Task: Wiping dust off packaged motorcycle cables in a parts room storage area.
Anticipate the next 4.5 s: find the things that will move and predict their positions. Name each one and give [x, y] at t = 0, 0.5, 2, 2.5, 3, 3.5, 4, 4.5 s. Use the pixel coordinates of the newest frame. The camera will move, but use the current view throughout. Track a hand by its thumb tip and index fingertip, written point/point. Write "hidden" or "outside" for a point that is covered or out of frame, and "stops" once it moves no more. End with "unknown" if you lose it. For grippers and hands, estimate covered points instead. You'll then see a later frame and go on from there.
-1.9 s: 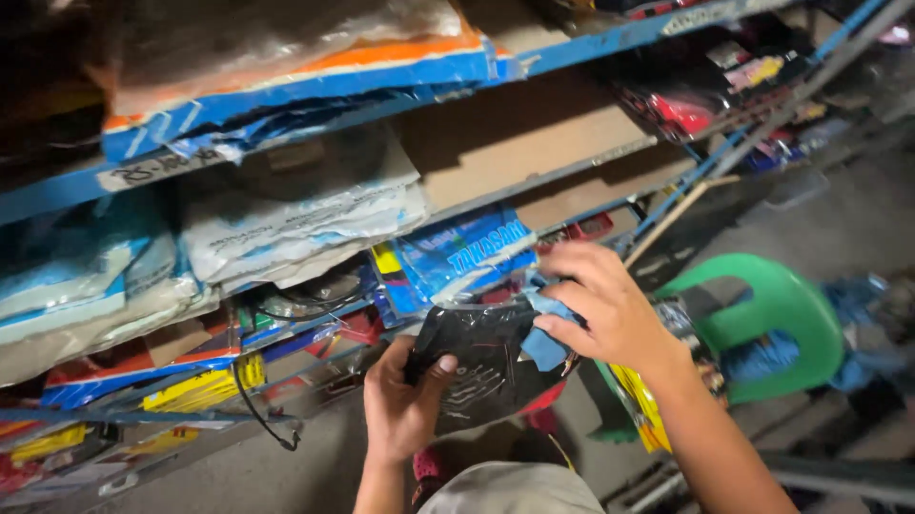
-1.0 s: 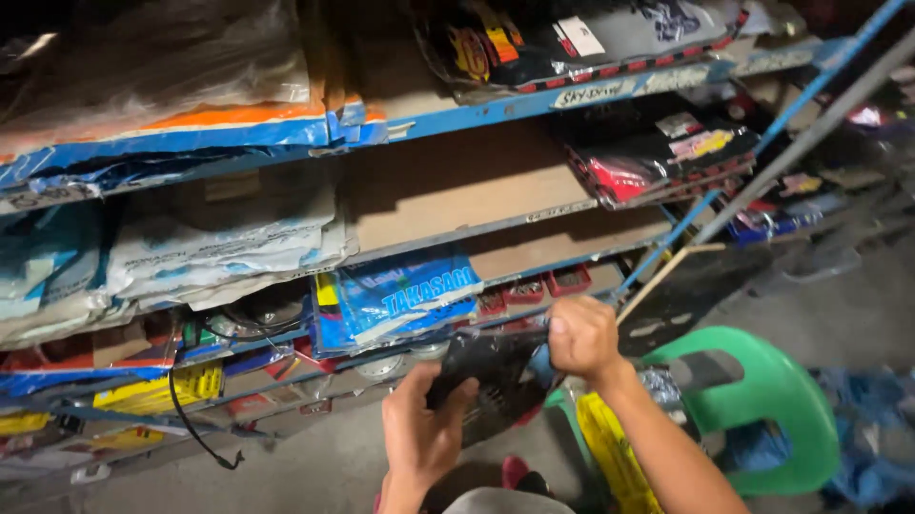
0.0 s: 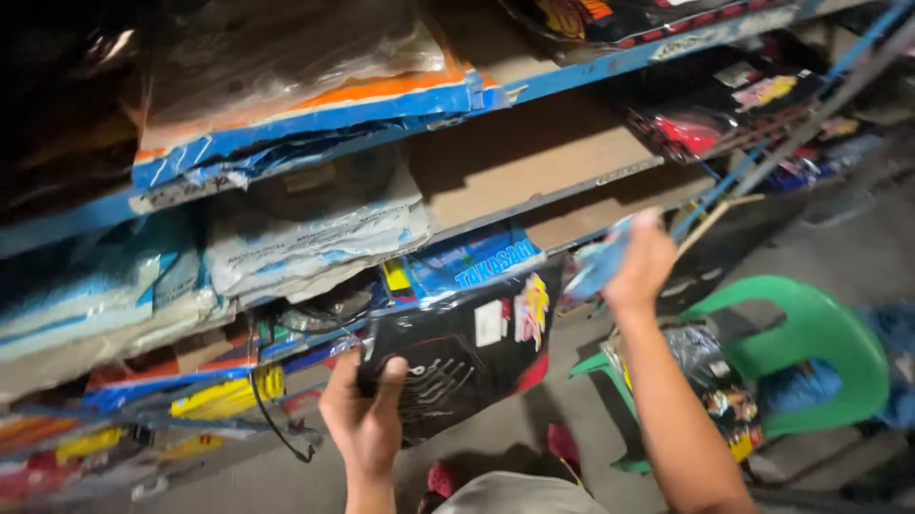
packaged coiled cable with black front and grey-blue back: [457, 353] [451, 299] [476, 374] [523, 343] [564, 386] [520, 403] [497, 392] [552, 400]
small blue wiping cloth: [598, 264] [561, 313] [572, 421] [580, 330] [572, 347] [554, 350] [539, 340] [623, 318]
left hand: [399, 364]/[389, 361] [374, 336]/[376, 330] [471, 420]/[468, 380] [498, 391]/[505, 371] [535, 421]/[544, 389] [492, 441]/[457, 388] [465, 419]/[457, 394] [485, 387]/[474, 385]
right hand: [639, 224]/[611, 243] [583, 277]/[581, 297] [604, 418]/[590, 423] [548, 361]/[556, 301] [557, 344]/[550, 310] [547, 334]/[548, 336] [536, 337]/[534, 331] [630, 295]/[637, 313]

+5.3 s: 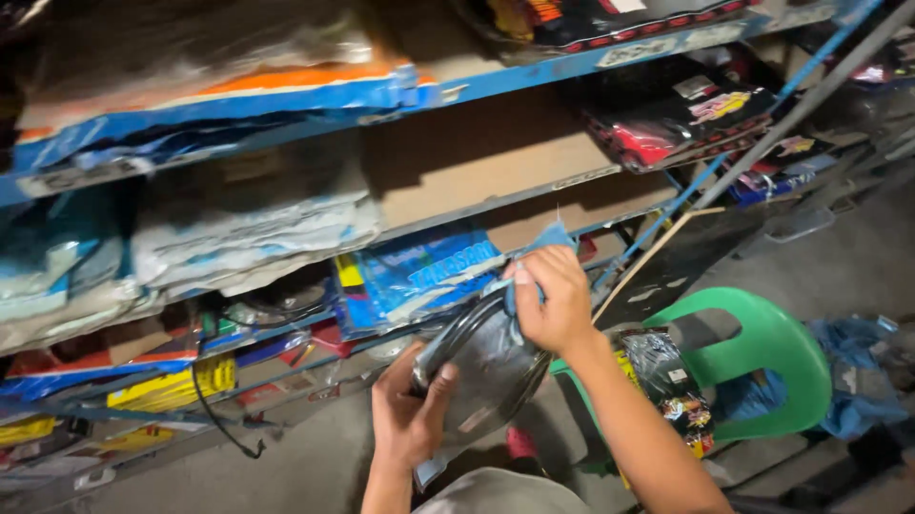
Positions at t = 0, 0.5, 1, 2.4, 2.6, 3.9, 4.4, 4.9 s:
packaged coiled cable with black front and grey-blue back: [486, 364] [416, 342] [487, 334] [440, 334] [458, 327] [482, 363] [431, 301] [488, 292]
small blue wiping cloth: [535, 271] [519, 267] [587, 257] [457, 247] [461, 272] [485, 282] [522, 275] [571, 276]
left hand: [453, 367]/[448, 380] [375, 342]/[381, 327] [430, 322]/[429, 335] [414, 324]/[415, 324] [433, 315]/[441, 304] [467, 360]/[455, 346] [353, 338]/[353, 355] [403, 303]/[415, 289]
right hand: [516, 279]/[504, 280] [526, 242]/[516, 246] [595, 233]/[594, 232] [470, 250]/[463, 225] [473, 271]/[462, 253] [482, 295]/[477, 288] [528, 269]/[521, 267] [578, 265]/[571, 265]

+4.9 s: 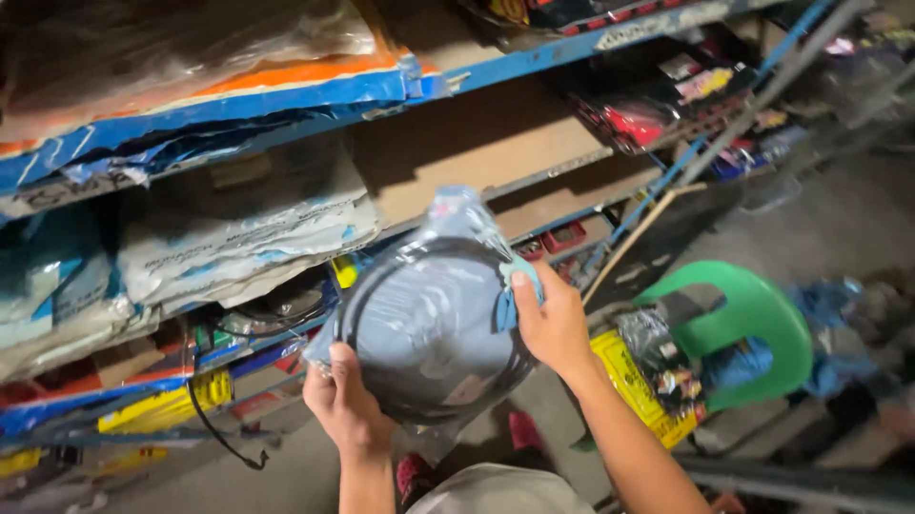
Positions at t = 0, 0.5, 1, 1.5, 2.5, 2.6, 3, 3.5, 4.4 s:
packaged coiled cable with black front and grey-blue back: [432, 323] [504, 327] [482, 349] [397, 293] [453, 263] [457, 265] [466, 263] [461, 265] [451, 263]
small blue wiping cloth: [515, 291] [545, 285] [529, 244] [371, 340] [442, 303] [457, 294] [447, 300] [420, 279] [425, 296]
left hand: [342, 352]/[355, 332] [457, 351]/[417, 331] [469, 357]/[445, 365] [305, 324]/[329, 350] [392, 313]/[413, 303] [404, 315]/[420, 308] [432, 321]/[438, 319] [421, 315]/[429, 312] [425, 319]/[425, 307]
right hand: [519, 280]/[514, 280] [540, 291]/[552, 279] [533, 252]/[543, 234] [385, 348]/[361, 311] [469, 320]/[442, 290] [471, 305]/[442, 281] [468, 321]/[443, 285] [442, 302]/[423, 258] [449, 323]/[415, 284]

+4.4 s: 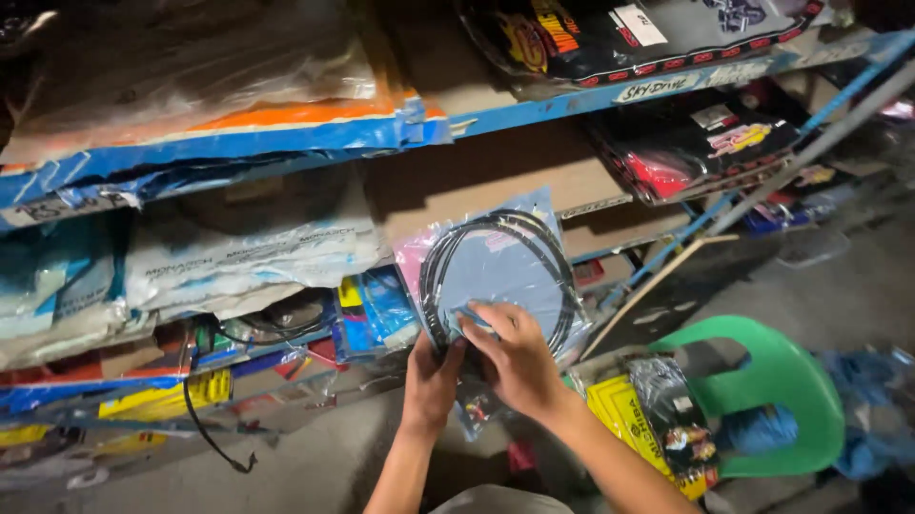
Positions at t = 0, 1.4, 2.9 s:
packaged coiled cable with black front and grey-blue back: [496, 293] [428, 359] [454, 361]
small blue wiping cloth: [466, 323] [425, 293] [544, 313]
left hand: [462, 344]/[464, 331] [383, 416]/[392, 382] [372, 367]/[374, 362]
right hand: [486, 353]/[459, 310] [417, 293]/[424, 281] [544, 323]/[530, 314]

